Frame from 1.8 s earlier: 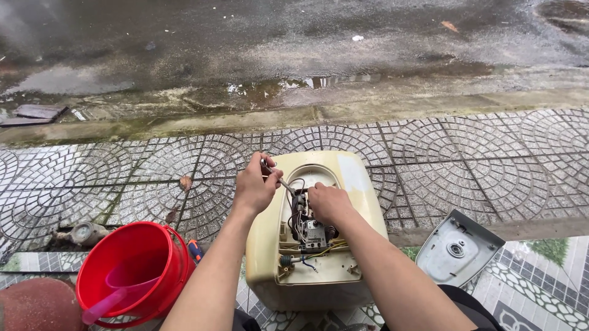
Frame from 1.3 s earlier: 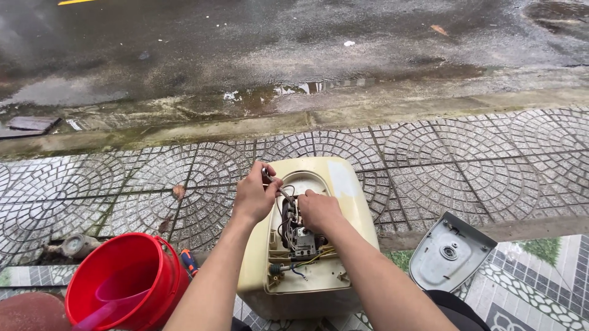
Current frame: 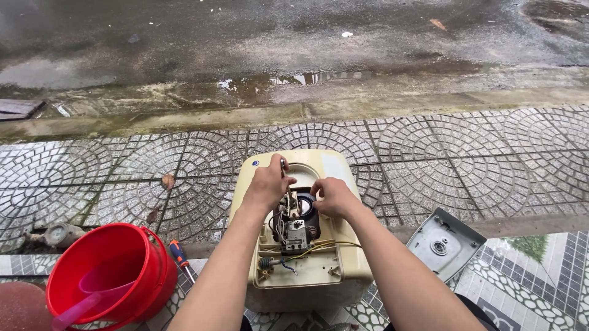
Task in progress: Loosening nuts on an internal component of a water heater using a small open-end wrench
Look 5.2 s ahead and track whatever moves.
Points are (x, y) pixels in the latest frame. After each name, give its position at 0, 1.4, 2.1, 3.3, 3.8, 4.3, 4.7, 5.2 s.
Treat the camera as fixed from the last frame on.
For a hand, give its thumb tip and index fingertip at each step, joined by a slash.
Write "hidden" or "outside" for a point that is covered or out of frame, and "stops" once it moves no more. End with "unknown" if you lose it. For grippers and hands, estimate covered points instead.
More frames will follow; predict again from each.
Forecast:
small metal combination wrench: (284, 178) (240, 179) (274, 180) (288, 180) (247, 175) (245, 177) (260, 177) (281, 179)
left hand: (294, 179)/(285, 171) (244, 174)/(230, 164) (279, 182)/(273, 167) (295, 181)/(281, 173) (251, 169)/(236, 165) (248, 171)/(235, 167) (265, 171)/(252, 166) (287, 182)/(281, 172)
right hand: (314, 204)/(312, 196) (292, 206)/(295, 204) (315, 194)/(317, 188) (313, 201)/(314, 192) (293, 208)/(294, 203) (301, 206)/(299, 200) (317, 191)/(322, 182) (325, 197)/(320, 187)

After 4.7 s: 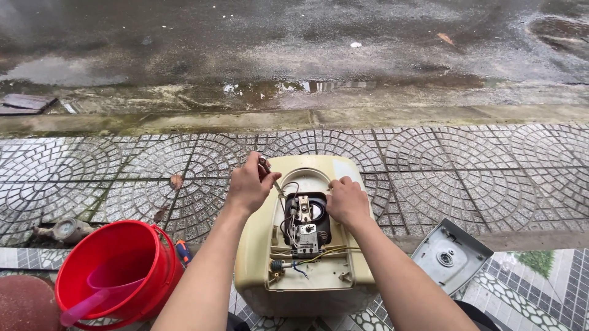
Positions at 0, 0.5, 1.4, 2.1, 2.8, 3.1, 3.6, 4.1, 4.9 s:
small metal combination wrench: (273, 180) (293, 183) (301, 186) (275, 172) (257, 177) (262, 177) (297, 185) (308, 191) (283, 178)
left hand: (278, 175)/(266, 169) (299, 186)/(294, 176) (307, 188)/(300, 179) (277, 166)/(266, 162) (261, 171)/(251, 166) (267, 172)/(257, 166) (302, 188)/(300, 178) (313, 190)/(307, 180) (288, 172)/(277, 167)
right hand: (327, 197)/(332, 188) (335, 203)/(330, 193) (335, 204)/(330, 195) (312, 204)/(311, 197) (304, 210)/(307, 207) (303, 204)/(308, 199) (336, 190)/(331, 185) (341, 189)/(336, 186) (306, 213)/(307, 209)

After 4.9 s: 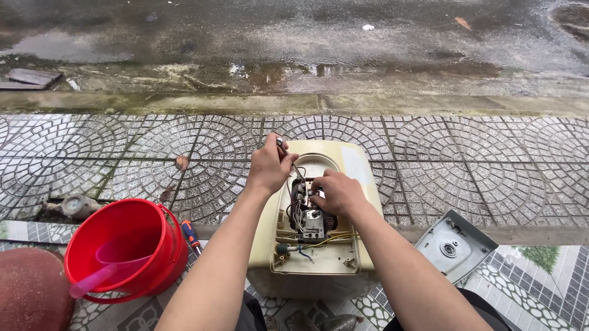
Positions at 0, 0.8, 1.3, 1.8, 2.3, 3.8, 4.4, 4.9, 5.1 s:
small metal combination wrench: (291, 161) (299, 170) (306, 169) (301, 164) (296, 165) (304, 171) (293, 165) stops
left hand: (297, 155)/(285, 150) (305, 171)/(299, 162) (314, 170)/(307, 162) (308, 163)/(298, 156) (304, 166)/(295, 158) (312, 171)/(304, 164) (297, 162)/(289, 155) stops
right hand: (312, 197)/(314, 194) (318, 180)/(316, 177) (321, 193)/(318, 184) (311, 196)/(311, 188) (310, 194)/(313, 192) (317, 194)/(317, 181) (311, 194)/(312, 191) (312, 193)/(313, 190) (327, 167)/(327, 164)

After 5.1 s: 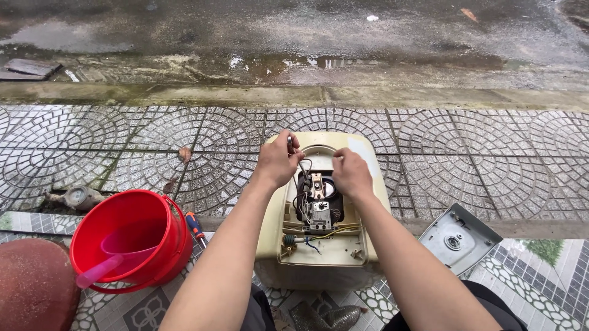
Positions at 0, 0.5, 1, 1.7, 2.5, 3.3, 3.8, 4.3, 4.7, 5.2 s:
small metal combination wrench: (297, 159) (305, 162) (316, 165) (308, 163) (290, 136) hidden hidden (327, 147) (302, 166) (301, 161)
left hand: (302, 157)/(296, 149) (310, 164)/(307, 155) (318, 175)/(318, 160) (311, 183)/(313, 175) (317, 149)/(310, 146) unknown
right hand: (333, 160)/(333, 157) (339, 173)/(337, 166) (332, 175)/(335, 169) (332, 178)/(332, 168) (329, 181)/(329, 171) (317, 182)/(324, 174) (316, 181)/(325, 173) (330, 183)/(334, 172) (316, 183)/(314, 180) (317, 187)/(313, 188)

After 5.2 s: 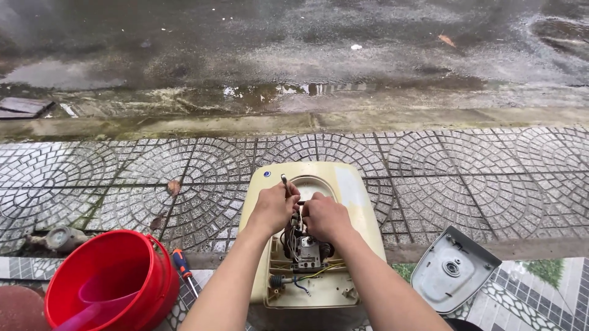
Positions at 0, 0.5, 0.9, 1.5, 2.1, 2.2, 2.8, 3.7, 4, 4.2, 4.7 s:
small metal combination wrench: (290, 194) (295, 204) (307, 201) (290, 187) (299, 200) (304, 198) (309, 197) (293, 194) (291, 186) (294, 191) (297, 198)
left hand: (298, 198)/(300, 200) (303, 207)/(305, 210) (312, 207)/(306, 203) (300, 193)/(294, 192) (306, 206)/(306, 204) (306, 204)/(309, 205) (306, 210)/(309, 203) (303, 207)/(297, 201) (304, 196)/(295, 192) (304, 203)/(297, 198) (304, 212)/(303, 206)
right hand: (308, 220)/(304, 220) (326, 198)/(325, 189) (323, 211)/(320, 197) (309, 220)/(306, 217) (314, 218)/(310, 206) (313, 220)/(309, 206) (309, 221)/(309, 214) stops

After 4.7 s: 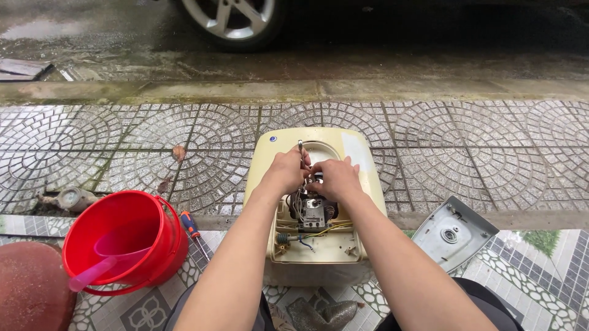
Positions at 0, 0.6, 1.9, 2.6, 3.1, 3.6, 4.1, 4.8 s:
small metal combination wrench: (302, 161) (309, 160) (288, 152) (299, 160) (302, 158) (315, 163) (296, 148) (296, 150)
left hand: (308, 175)/(307, 169) (306, 177)/(312, 170) (298, 164)/(294, 158) (305, 176)/(305, 170) (307, 172)/(309, 168) (307, 172)/(315, 167) (306, 158)/(299, 153) (302, 162)/(298, 155)
right hand: (309, 185)/(310, 177) (308, 188)/(310, 178) (315, 184)/(312, 183) (318, 182)/(315, 175) (326, 181)/(320, 172) (323, 185)/(318, 174) (319, 190)/(312, 179) (320, 190)/(308, 183)

